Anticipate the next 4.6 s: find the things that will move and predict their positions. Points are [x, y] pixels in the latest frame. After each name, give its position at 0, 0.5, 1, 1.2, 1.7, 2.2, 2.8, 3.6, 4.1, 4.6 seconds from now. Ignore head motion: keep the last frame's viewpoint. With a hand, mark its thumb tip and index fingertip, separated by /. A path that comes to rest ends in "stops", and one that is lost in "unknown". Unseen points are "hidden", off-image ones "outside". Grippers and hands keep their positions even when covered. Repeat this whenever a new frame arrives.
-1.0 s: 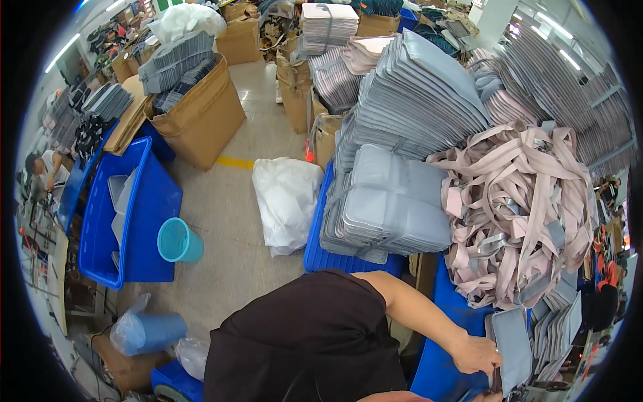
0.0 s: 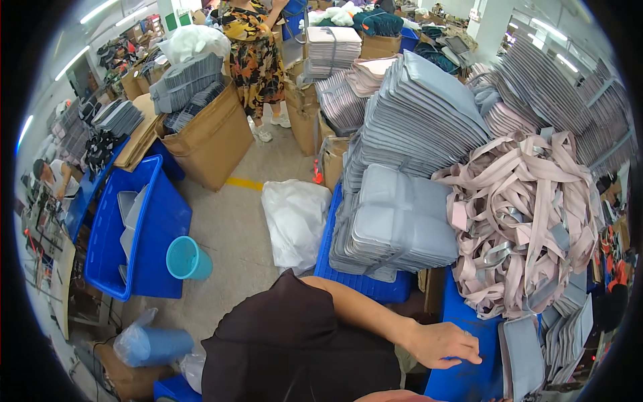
left hand: [457, 364]/[477, 361] [445, 363]/[465, 362] [446, 359]/[464, 356] [444, 361]/[463, 357] [444, 364]/[464, 360] [443, 366]/[464, 363] stops

